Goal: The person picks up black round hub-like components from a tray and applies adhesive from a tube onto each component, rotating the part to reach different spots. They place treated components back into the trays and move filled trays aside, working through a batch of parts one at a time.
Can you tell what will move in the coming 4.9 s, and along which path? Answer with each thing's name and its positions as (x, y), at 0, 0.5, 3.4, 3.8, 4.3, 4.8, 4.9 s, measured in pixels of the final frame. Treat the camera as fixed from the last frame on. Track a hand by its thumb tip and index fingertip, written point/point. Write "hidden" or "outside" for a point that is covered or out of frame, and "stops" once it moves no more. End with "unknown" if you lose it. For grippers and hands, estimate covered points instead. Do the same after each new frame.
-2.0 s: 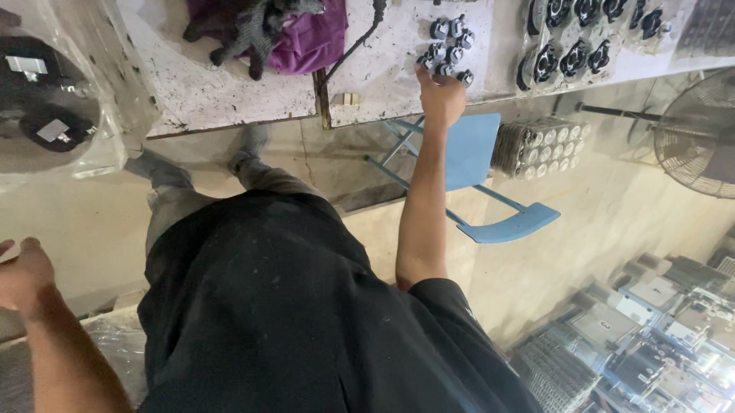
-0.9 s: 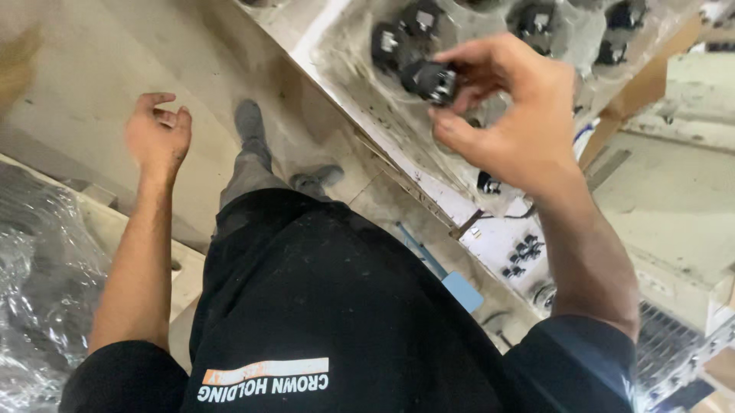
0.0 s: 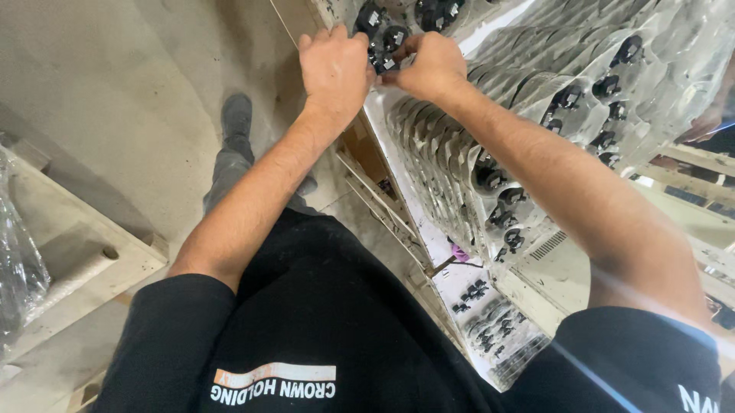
blue and white adhesive tube: hidden hidden (522, 178) (529, 246) (505, 239) hidden hidden
left hand: (367, 73)/(356, 55) (360, 66)/(351, 52) (478, 256)/(493, 250) (513, 250)/(529, 240) (487, 245)/(491, 236) (460, 248)/(469, 228) (454, 243)/(461, 223)
right hand: (384, 82)/(401, 60) (389, 81)/(402, 59) (516, 175)/(531, 175) (522, 245)/(538, 241) (513, 238)/(522, 233) (505, 182)/(504, 170) (497, 189)/(499, 179)

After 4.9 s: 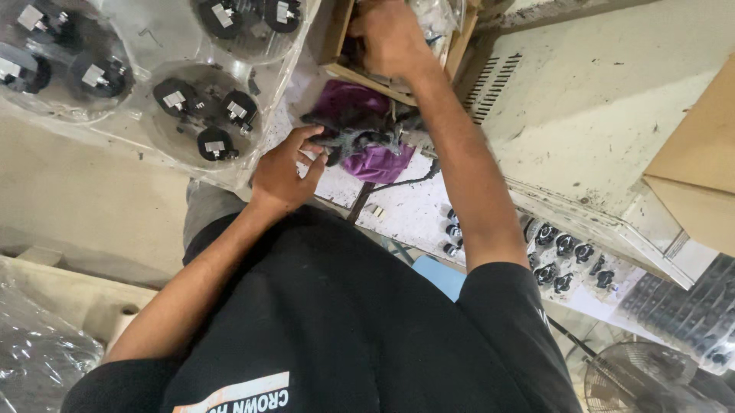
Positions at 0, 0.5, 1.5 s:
left hand: (324, 161)/(318, 128) (322, 154)/(318, 127) (352, 145)/(332, 94)
right hand: (362, 50)/(353, 34) (355, 36)/(352, 25) (395, 41)/(402, 17)

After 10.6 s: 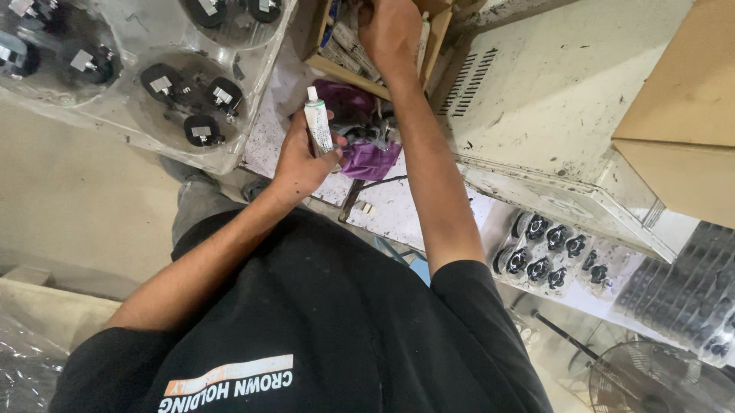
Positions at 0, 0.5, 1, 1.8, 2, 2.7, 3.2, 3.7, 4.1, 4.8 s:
white and blue adhesive tube with green collar: (318, 124) (306, 125) (307, 142) (283, 158) (283, 158) (283, 158) (283, 158) (283, 158) (283, 158) (295, 141)
thin translucent nozzle: hidden hidden hidden (336, 218) (351, 213) (354, 211) (354, 210) (353, 208) (352, 207) hidden
small blade with taped handle: (365, 206) (365, 206) (365, 206) (365, 206) (370, 216) (368, 216) (364, 214) (363, 214) (364, 215) (397, 201)
left hand: (338, 151)/(328, 115) (326, 148)/(315, 114) (299, 158)/(302, 124) (332, 225)/(335, 215) (352, 218)/(352, 212) (351, 211)/(348, 210) (350, 210)/(346, 210) (347, 209)/(348, 207) (348, 207)/(347, 206) (279, 134)/(276, 118)

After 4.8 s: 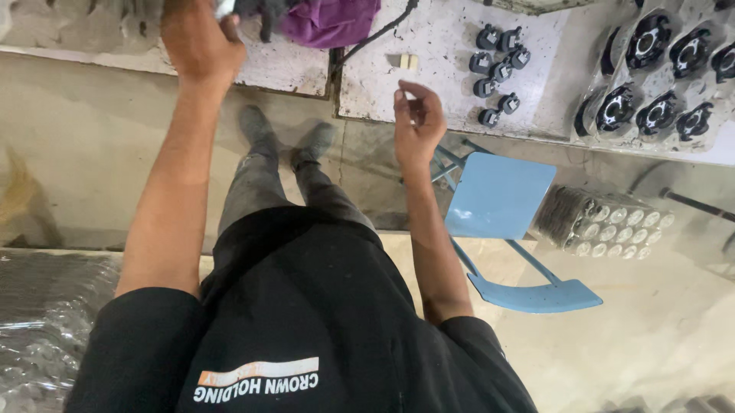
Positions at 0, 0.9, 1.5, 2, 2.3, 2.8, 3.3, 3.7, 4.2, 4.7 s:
white and blue adhesive tube with green collar: (225, 8) (274, 198) (197, 195) (305, 226) (343, 257) (373, 256) (490, 303) (616, 214) (648, 149) outside
thin translucent nozzle: hidden hidden (225, 153) (226, 166) (310, 116) (322, 166) (449, 211) (519, 152) (591, 89) (653, 46)
left hand: (231, 21)/outside (272, 174)/(273, 159) (238, 170)/(244, 163) (260, 166)/(240, 160) (322, 106)/(312, 104) (327, 156)/(339, 160) (451, 216)/(456, 211) (524, 161)/(523, 155) (586, 97)/(624, 60) (657, 51)/(644, 18)
right hand: (397, 94)/(402, 84) (294, 168)/(288, 175) (235, 193)/(240, 175) (309, 217)/(319, 209) (346, 250)/(350, 248) (381, 230)/(379, 226) (467, 257)/(481, 251) (547, 186)/(575, 185) (593, 118)/(577, 115) (657, 76)/(702, 56)

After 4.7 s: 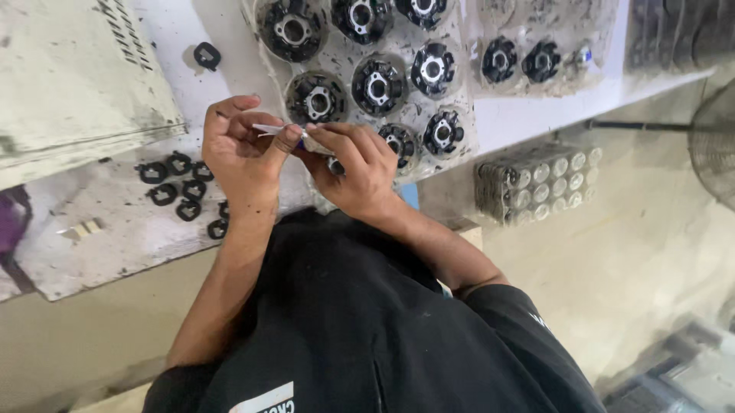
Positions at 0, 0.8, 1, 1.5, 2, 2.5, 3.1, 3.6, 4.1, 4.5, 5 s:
white and blue adhesive tube with green collar: (320, 145) (378, 132) (379, 151) (391, 158) (387, 149) (425, 67) (413, 87) (423, 130) (412, 127) stops
thin translucent nozzle: (273, 131) (311, 137) (320, 139) (340, 142) (351, 137) (397, 27) (384, 61) (371, 119) stops
black round hub component: (316, 99) (316, 99) (316, 99) (316, 99) (316, 99) (307, 72) (349, 147) (357, 145) (363, 141) (364, 139) (357, 138)
left hand: (294, 126)/(255, 106) (317, 136)/(316, 147) (348, 157)/(338, 175) (352, 140)/(327, 127) (372, 139)/(332, 139) (335, 85)/(298, 80) (354, 153)/(314, 121) (322, 140)/(339, 94) (346, 131)/(359, 94) (347, 127)/(360, 94) (337, 125)/(352, 89)
right hand: (305, 150)/(310, 130) (391, 121)/(387, 131) (407, 150)/(403, 147) (389, 165)/(403, 148) (383, 159)/(381, 135) (436, 88)/(429, 65) (421, 105)/(422, 75) (424, 136)/(444, 129) (420, 131)/(435, 137) (423, 133)/(434, 143) (422, 134)/(432, 142)

